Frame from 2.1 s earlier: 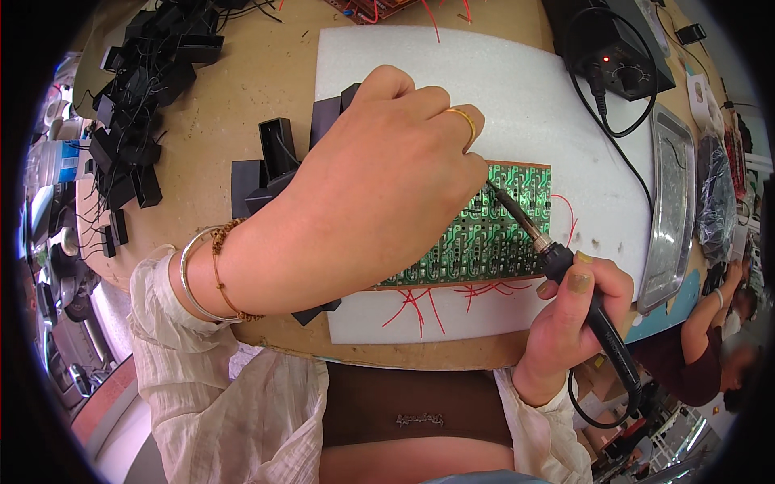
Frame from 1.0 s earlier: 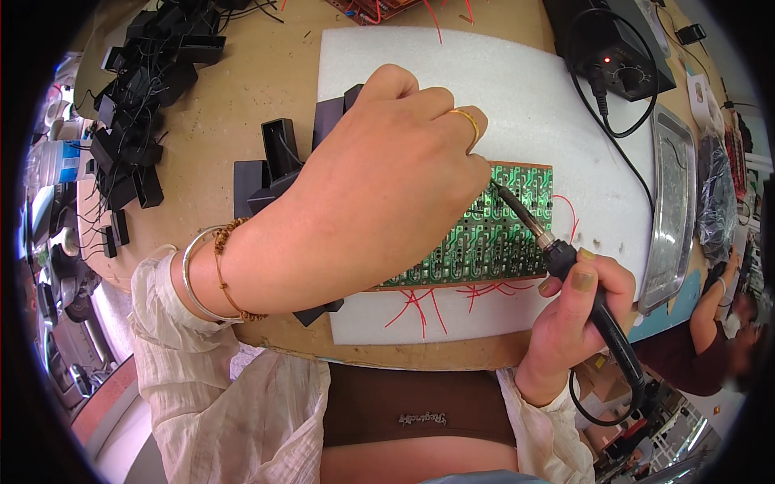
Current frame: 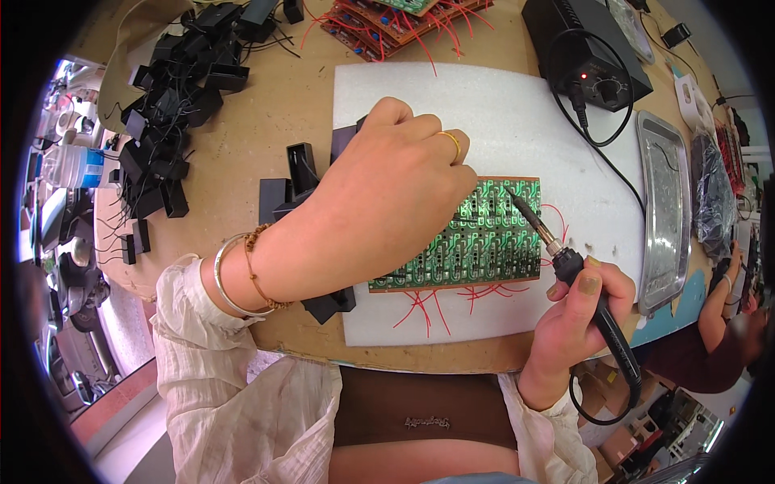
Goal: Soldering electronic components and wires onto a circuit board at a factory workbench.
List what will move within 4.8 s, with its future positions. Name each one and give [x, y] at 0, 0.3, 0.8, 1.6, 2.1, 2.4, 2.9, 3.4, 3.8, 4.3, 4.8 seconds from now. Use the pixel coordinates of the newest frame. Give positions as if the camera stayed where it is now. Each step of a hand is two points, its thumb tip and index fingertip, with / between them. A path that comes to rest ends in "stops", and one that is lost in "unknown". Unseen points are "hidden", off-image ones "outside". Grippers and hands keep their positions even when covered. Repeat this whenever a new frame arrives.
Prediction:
soldering iron: [570, 267] [576, 269] [571, 269] [601, 276] [583, 288] [572, 292] [563, 294] [564, 294] [566, 294] [566, 296] [580, 298]
left hand: [448, 196]/[449, 187] [341, 53]/[344, 35] [262, 10]/[266, 5] [453, 152]/[470, 138] [467, 208]/[474, 202] [466, 208]/[476, 202] [467, 207]/[477, 201] [465, 205]/[476, 202] [471, 207]/[484, 203] stops
right hand: [579, 279]/[589, 265] [590, 277]/[593, 266] [581, 277]/[585, 270] [617, 284]/[616, 275] [599, 296]/[600, 283] [584, 303]/[593, 285] [572, 306]/[585, 288] [576, 303]/[585, 290] [582, 301]/[586, 288] [589, 298]/[578, 303] [598, 305]/[601, 293]

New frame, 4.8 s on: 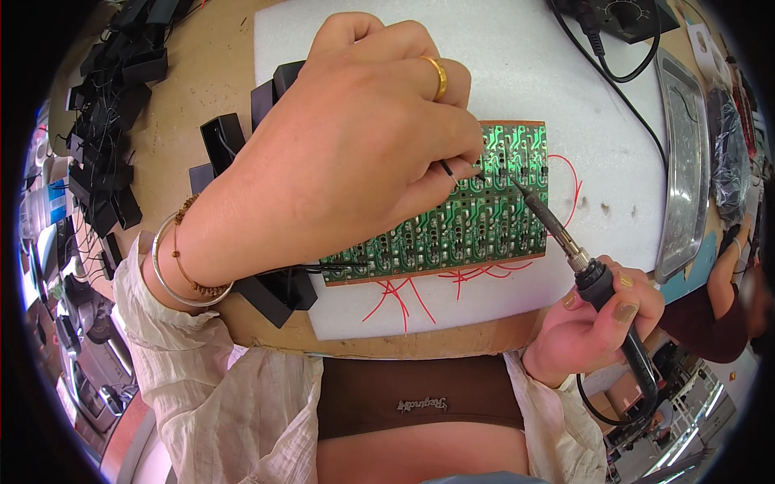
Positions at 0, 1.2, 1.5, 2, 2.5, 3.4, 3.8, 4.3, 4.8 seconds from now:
soldering iron: [596, 284] [591, 278] [594, 274] [593, 243] [586, 244] [583, 242] [584, 239] [604, 245] [610, 252]
black box capacitor with two leads: hidden [410, 71] [432, 82] [438, 109] hidden hidden hidden hidden [442, 110]
left hand: [449, 161]/[465, 160] [429, 105]/[449, 89] [454, 106]/[451, 90] [449, 122]/[435, 114] [446, 130]/[441, 121] [449, 128]/[448, 118] [446, 130]/[445, 121] [456, 130]/[454, 120] [453, 129]/[455, 114]
right hand: [619, 299]/[622, 276] [613, 290]/[615, 271] [618, 286]/[619, 267] [618, 250]/[619, 239] [607, 255]/[614, 241] [604, 253]/[612, 240] [606, 253]/[614, 235] [632, 266]/[630, 242] [637, 270]/[636, 250]

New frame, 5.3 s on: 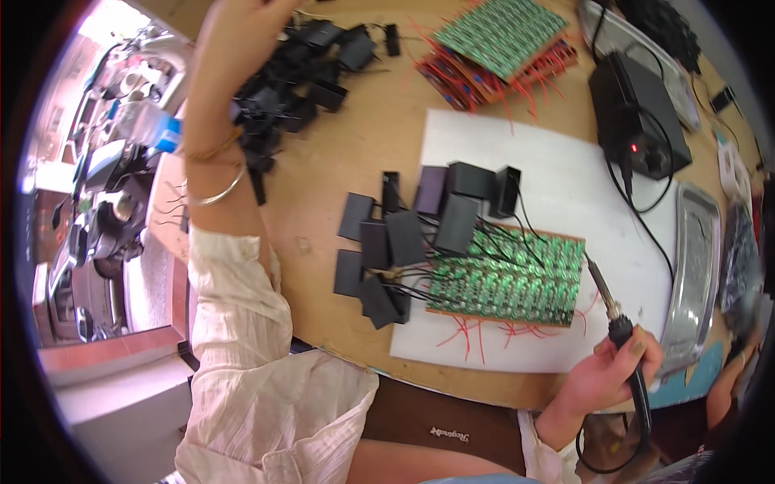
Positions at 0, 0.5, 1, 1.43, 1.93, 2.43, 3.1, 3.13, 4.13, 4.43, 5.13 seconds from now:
soldering iron: [621, 332] [618, 329] [617, 330] [614, 331] [624, 337] [613, 342] [601, 341] stops
black box capacitor with two leads: hidden [341, 16] [362, 132] [365, 148] [445, 169] [547, 206] [551, 215] stops
left hand: outside [343, 23]/outside [358, 120]/[346, 113] [374, 115]/[366, 90] [549, 225]/[568, 222] [542, 251]/[550, 244] [544, 255]/[552, 249] [542, 254]/[550, 249] [530, 249]/[545, 250] stops
right hand: [640, 341]/[636, 335] [634, 336]/[629, 334] [633, 337]/[629, 332] [631, 338]/[629, 332] [642, 345]/[639, 336] [629, 351]/[631, 338] [608, 353]/[620, 343] [607, 352]/[620, 342] [612, 347]/[623, 340] [612, 347]/[623, 339] [620, 349]/[629, 339]

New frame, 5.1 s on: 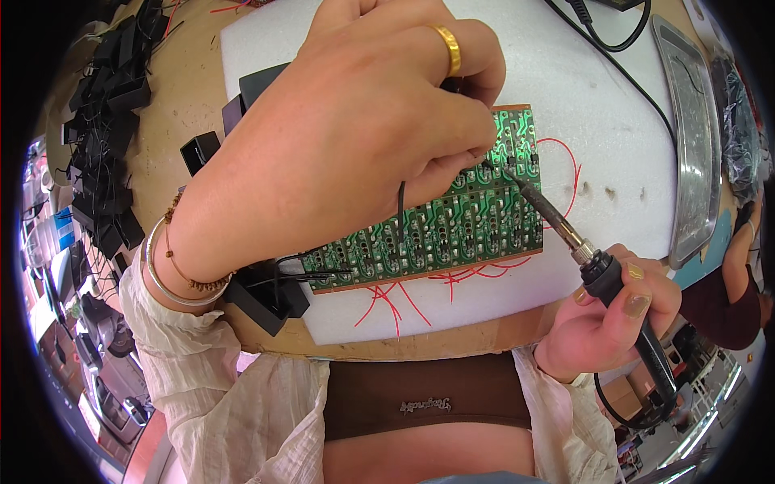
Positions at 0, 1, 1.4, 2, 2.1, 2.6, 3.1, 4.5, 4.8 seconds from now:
soldering iron: [603, 277] [610, 275] [608, 268] [605, 262] [605, 263] [608, 251] [595, 233] [607, 240] [603, 241]
black box capacitor with two leads: [451, 85] [424, 108] [421, 75] stops
left hand: [431, 154]/[452, 146] [428, 149]/[475, 129] [429, 51]/outside [443, 95]/[467, 75] [466, 112]/[478, 95] [456, 114]/[453, 100] [439, 118]/[447, 104] stops
right hand: [629, 299]/[639, 265] [635, 294]/[636, 268] [630, 281]/[631, 263] [625, 271]/[627, 264] [625, 270]/[627, 263] [623, 268]/[634, 252] [608, 244]/[623, 235] [634, 257]/[637, 237] [627, 257]/[631, 237]

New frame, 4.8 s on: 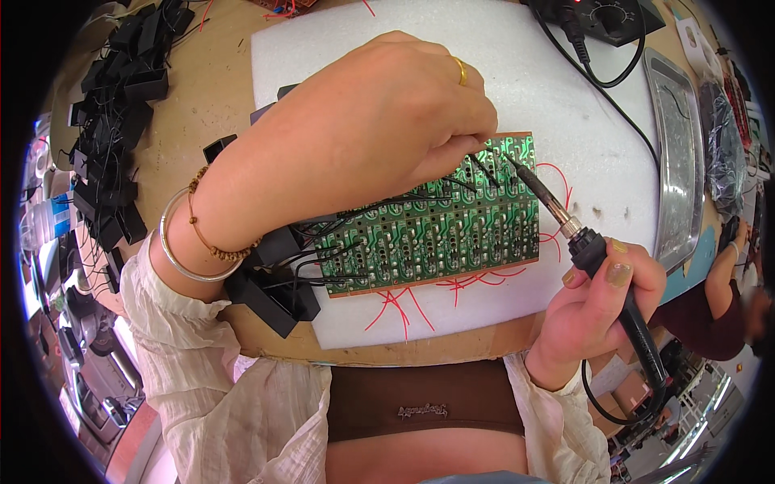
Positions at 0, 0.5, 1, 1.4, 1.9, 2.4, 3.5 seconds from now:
soldering iron: [590, 252] [601, 257] [601, 252] [601, 255] [600, 261] [614, 271] [601, 283]
left hand: [453, 145]/[463, 133] [469, 146]/[470, 114] [194, 10]/outside unknown
right hand: [611, 264]/[615, 248] [625, 266]/[622, 255] [624, 260]/[616, 258] [623, 262]/[616, 259] [625, 268]/[618, 262] [638, 285]/[631, 269] [617, 304]/[627, 280]

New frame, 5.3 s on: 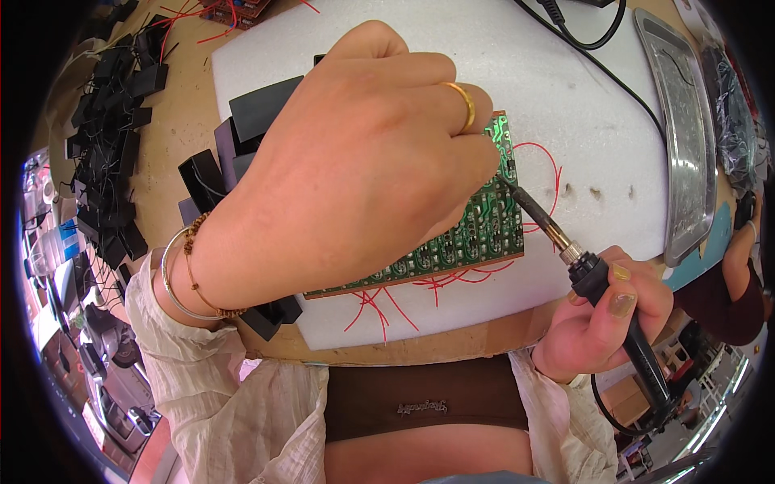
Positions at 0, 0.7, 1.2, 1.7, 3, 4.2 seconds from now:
left hand: [442, 164]/[455, 168] [441, 166]/[458, 169] [439, 167]/[456, 170] [440, 166]/[457, 168] [398, 95]/[426, 67] [440, 162]/[460, 136]
right hand: [607, 298]/[622, 274] [612, 300]/[619, 279] [607, 299]/[622, 277] [612, 308]/[631, 272] [630, 289]/[629, 269] [625, 291]/[628, 271]

